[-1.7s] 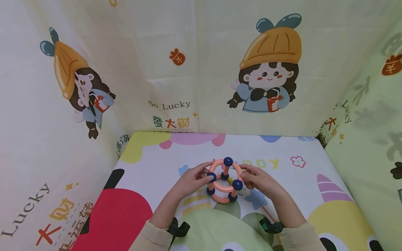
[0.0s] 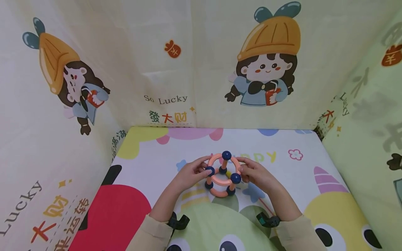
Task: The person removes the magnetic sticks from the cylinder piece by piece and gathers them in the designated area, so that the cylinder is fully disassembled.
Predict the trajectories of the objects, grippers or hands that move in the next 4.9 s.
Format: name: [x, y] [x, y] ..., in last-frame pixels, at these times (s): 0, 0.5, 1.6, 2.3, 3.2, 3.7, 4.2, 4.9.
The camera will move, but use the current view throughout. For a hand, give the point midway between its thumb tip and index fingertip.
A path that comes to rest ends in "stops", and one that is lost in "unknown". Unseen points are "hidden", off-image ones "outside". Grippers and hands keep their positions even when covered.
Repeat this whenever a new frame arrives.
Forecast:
left hand: [212, 165] [212, 165] [211, 166] [212, 166] [212, 165] [206, 169] [212, 185] [210, 188]
right hand: [237, 166] [236, 165] [236, 165] [234, 162] [235, 164] [238, 166] [227, 171] [224, 172]

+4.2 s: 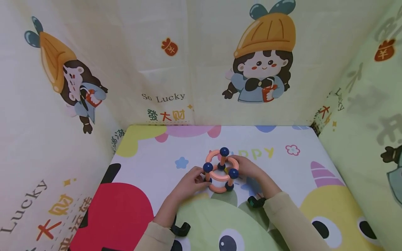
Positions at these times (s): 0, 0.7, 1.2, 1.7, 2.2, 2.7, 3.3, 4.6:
curved pink magnetic stick: [235, 162] [235, 162] [235, 164] [231, 169] [227, 171] stops
dark blue magnetic ball: [234, 174] [233, 173] [229, 175] [221, 175] [215, 174] stops
straight pink magnetic stick: [231, 182] [230, 181] [227, 183] [219, 184] [214, 183] stops
left hand: [210, 181] [209, 184] [207, 179] [206, 171] [205, 168] [198, 161] [213, 175] [216, 179]

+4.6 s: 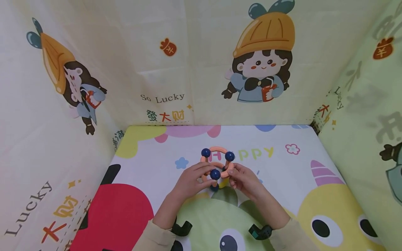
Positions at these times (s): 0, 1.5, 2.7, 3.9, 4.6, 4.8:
curved pink magnetic stick: [228, 171] [245, 165] [250, 164] stops
left hand: [216, 179] [196, 160] [205, 166] [205, 166] [198, 155] [201, 154]
right hand: [227, 171] [245, 163] [251, 162] [253, 160] [235, 174] [226, 178]

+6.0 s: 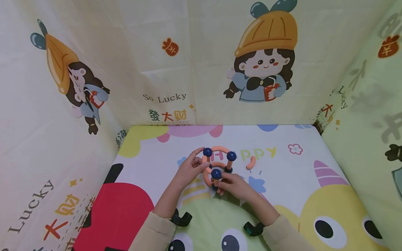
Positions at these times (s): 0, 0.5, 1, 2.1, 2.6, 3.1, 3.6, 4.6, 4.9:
dark blue magnetic ball: [216, 174] [216, 174] [216, 174] [216, 174] [216, 174] [216, 174] [217, 171] [248, 151] [249, 152]
left hand: [206, 156] [206, 157] [207, 158] [204, 162] [207, 165] stops
right hand: [214, 184] [214, 183] [215, 186] [215, 187] [219, 176] [212, 177] [214, 172] [248, 151] [248, 154]

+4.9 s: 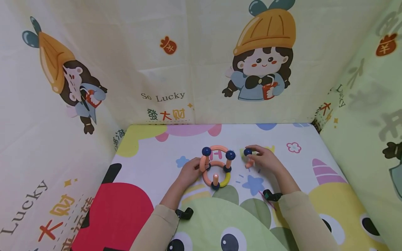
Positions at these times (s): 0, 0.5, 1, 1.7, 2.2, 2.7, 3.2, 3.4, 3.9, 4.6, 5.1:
straight pink magnetic stick: [215, 179] [215, 179] [215, 179] [215, 179] [215, 179] [215, 180] [215, 181] [215, 181] [224, 180] [252, 167] [255, 167]
right hand: [247, 153] [250, 154] [251, 154] [252, 158] [222, 178] [215, 180] [214, 183] [214, 183] [223, 181] [255, 167] [261, 167]

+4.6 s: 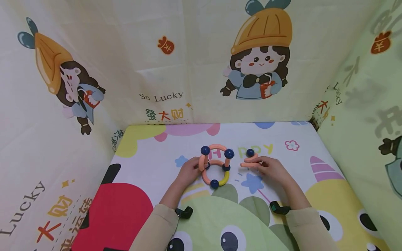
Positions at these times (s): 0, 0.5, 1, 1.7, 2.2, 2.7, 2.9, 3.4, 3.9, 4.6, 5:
straight pink magnetic stick: [250, 165] [254, 165] [254, 165] [260, 165] stops
left hand: [207, 165] [207, 165] [207, 166] [207, 165] [207, 167] [210, 174] [210, 175] [204, 163] [214, 173] [213, 170] [214, 170]
right hand: [253, 165] [260, 165] [257, 164] [226, 168] [226, 166] [224, 162] [224, 162] [223, 158] [223, 146] stops

